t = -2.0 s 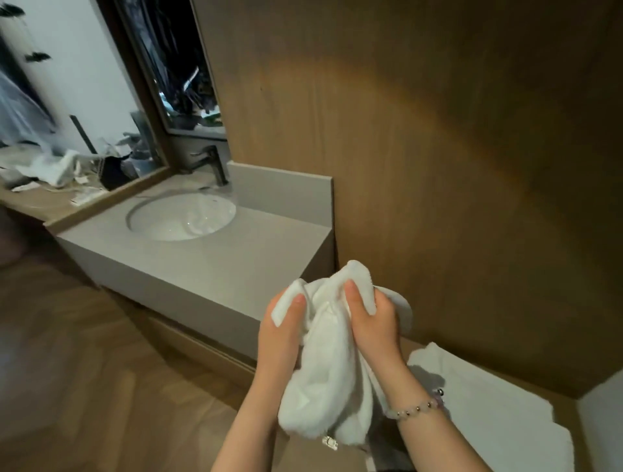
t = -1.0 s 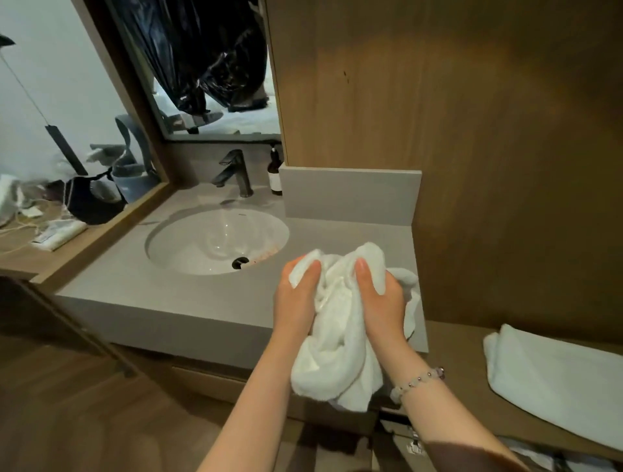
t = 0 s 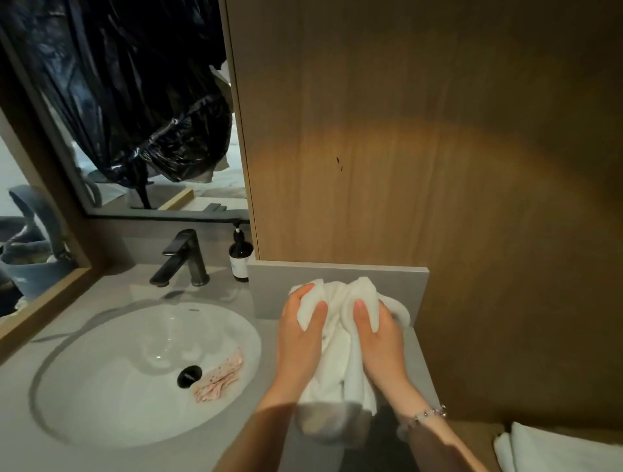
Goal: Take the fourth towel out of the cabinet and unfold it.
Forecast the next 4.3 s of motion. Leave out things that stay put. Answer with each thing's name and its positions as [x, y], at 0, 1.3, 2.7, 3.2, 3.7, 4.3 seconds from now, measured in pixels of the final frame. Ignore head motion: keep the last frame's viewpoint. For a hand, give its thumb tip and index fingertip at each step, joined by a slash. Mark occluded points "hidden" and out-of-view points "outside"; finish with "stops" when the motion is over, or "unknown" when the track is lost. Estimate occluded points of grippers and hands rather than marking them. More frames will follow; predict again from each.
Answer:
white towel: [340, 355] [323, 361] [262, 351] [280, 355] [273, 340] [261, 344]
left hand: [327, 300]/[322, 283] [314, 318]/[312, 330] [142, 257]/[152, 262] [288, 295]/[287, 310] [274, 278]/[270, 298] [224, 277]/[230, 288]
right hand: [357, 299]/[352, 300] [339, 316]/[354, 292] [343, 332]/[377, 347] [316, 287]/[329, 313] [311, 303]/[345, 323] [338, 285]/[349, 308]

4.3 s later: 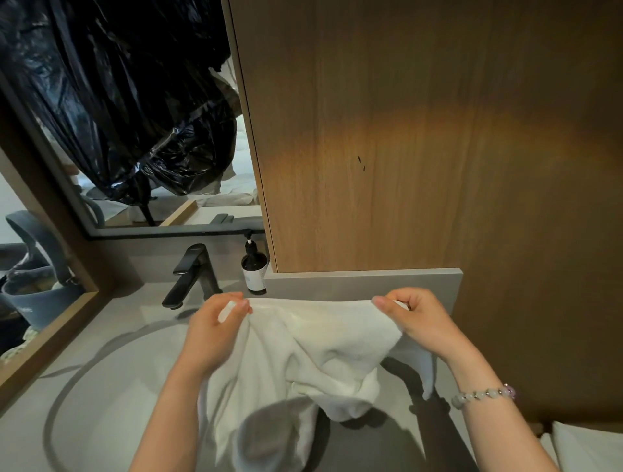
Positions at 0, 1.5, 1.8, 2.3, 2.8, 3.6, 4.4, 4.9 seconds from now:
white towel: [292, 370] [287, 364] [298, 362] [320, 374] [334, 382] [290, 385] [317, 387] [280, 387]
left hand: [244, 298]/[252, 309] [248, 288]/[249, 308] [253, 289]/[255, 299] [299, 299]/[287, 289] [326, 326]/[323, 310] [257, 377]/[231, 378] [302, 312]/[305, 328] [336, 328]/[340, 313]
right hand: [371, 298]/[386, 323] [380, 300]/[379, 318] [391, 278]/[377, 296] [362, 286]/[355, 309] [339, 315]/[341, 332] [315, 384]/[331, 399] [349, 327]/[337, 331] [350, 333]/[329, 333]

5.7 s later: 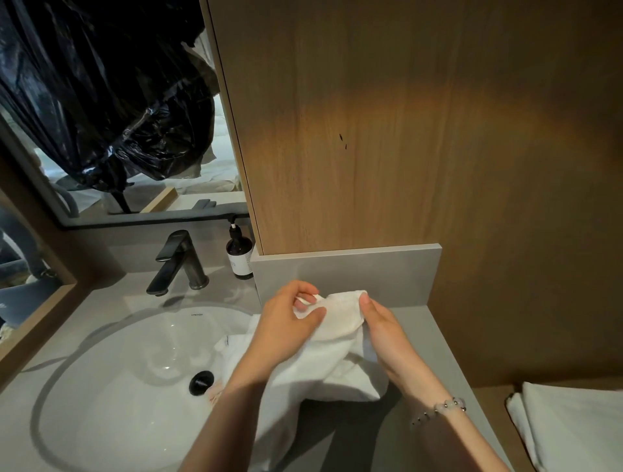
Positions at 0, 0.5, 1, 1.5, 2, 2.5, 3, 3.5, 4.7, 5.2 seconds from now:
white towel: [311, 362] [326, 357] [340, 347] [369, 319] [383, 277] [378, 246] [364, 249] [362, 277] outside outside
left hand: [323, 307]/[323, 294] [357, 300]/[336, 295] [371, 254]/[356, 256] [376, 241]/[340, 255] [343, 242]/[337, 253] [283, 199]/[276, 219] [238, 173]/[241, 183] [233, 181]/[239, 183] outside [242, 353]/[237, 371]
right hand: [358, 293]/[337, 301] [378, 287]/[357, 298] [388, 222]/[382, 226] [400, 167]/[391, 171] [476, 97]/[464, 99] [507, 89]/[492, 95] [514, 118]/[500, 124] [567, 150]/[549, 148] outside [501, 328]/[493, 325]

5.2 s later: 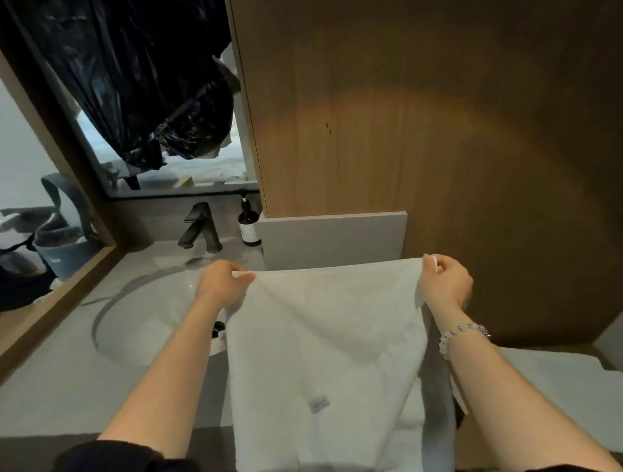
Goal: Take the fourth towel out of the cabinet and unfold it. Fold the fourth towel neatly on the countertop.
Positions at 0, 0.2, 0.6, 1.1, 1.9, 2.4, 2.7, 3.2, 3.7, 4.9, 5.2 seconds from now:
white towel: [326, 365] [318, 337] [323, 326] [330, 326] [342, 331] [341, 344] [345, 338] [340, 335] [342, 347] [351, 345] [357, 344]
left hand: [252, 272]/[248, 284] [261, 264]/[257, 271] [275, 273]/[271, 273] [273, 274]/[263, 273] [309, 301]/[310, 286] [309, 318]/[305, 296] [308, 316]/[304, 294] [306, 315]/[301, 298] [370, 350]/[347, 321] [358, 339]/[338, 325] [274, 344]/[271, 337]
right hand: [431, 255]/[430, 257] [410, 253]/[412, 258] [397, 258]/[401, 260] [395, 259]/[400, 261] [320, 293]/[322, 295] [307, 325]/[318, 326] [343, 323]/[344, 324] [387, 350]/[390, 355] [438, 397]/[431, 389] [469, 404]/[460, 384] [359, 354]/[344, 348]

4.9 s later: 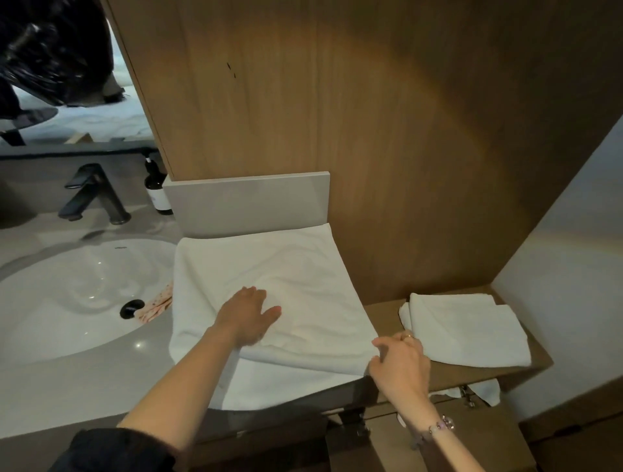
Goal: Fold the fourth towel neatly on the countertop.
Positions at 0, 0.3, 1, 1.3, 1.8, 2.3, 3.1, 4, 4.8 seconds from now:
left hand: [277, 305]/[260, 292] [180, 322]/[178, 314] [180, 382]/[188, 394] [170, 395]/[176, 411] [168, 387]/[175, 402] [183, 383]/[178, 415] [177, 440]/[178, 455] [153, 433]/[152, 434] [148, 441]/[145, 434]
right hand: [378, 352]/[372, 335] [275, 320]/[263, 315] [241, 321]/[236, 328] [243, 316]/[233, 326] [245, 314]/[234, 323] [240, 318]/[230, 331] [237, 322]/[235, 320] [239, 320]/[238, 315] [249, 323]/[235, 314]

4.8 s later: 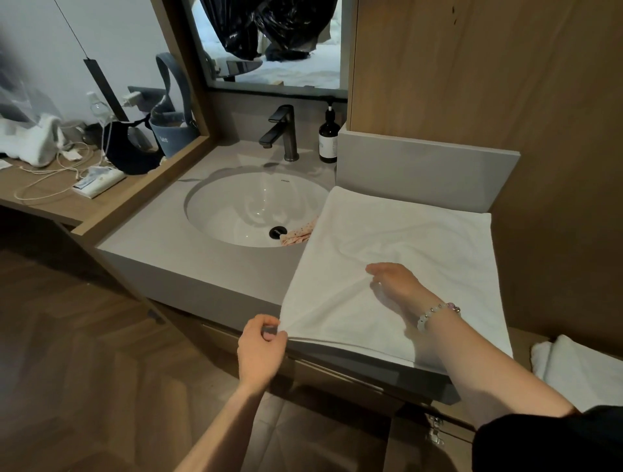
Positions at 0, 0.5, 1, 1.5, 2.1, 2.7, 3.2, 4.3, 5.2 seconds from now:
white towel: [404, 272] [405, 275] [405, 275] [400, 278] [394, 280] [394, 280] [394, 280] [394, 280] [397, 269]
left hand: [279, 329]/[278, 322] [279, 318]/[278, 318] [309, 277]/[309, 257] [307, 285]/[292, 263] [368, 275]/[361, 251] [395, 253]/[390, 228] [367, 222]/[351, 206] [359, 209]/[346, 195] [336, 186]/[331, 193]
right hand: [377, 278]/[365, 265] [377, 280]/[396, 258] [374, 289]/[391, 265] [423, 304]/[455, 287] [437, 285]/[465, 267] [405, 249]/[412, 236] [463, 248]/[484, 236] [450, 222]/[480, 219] [485, 215]/[478, 220]

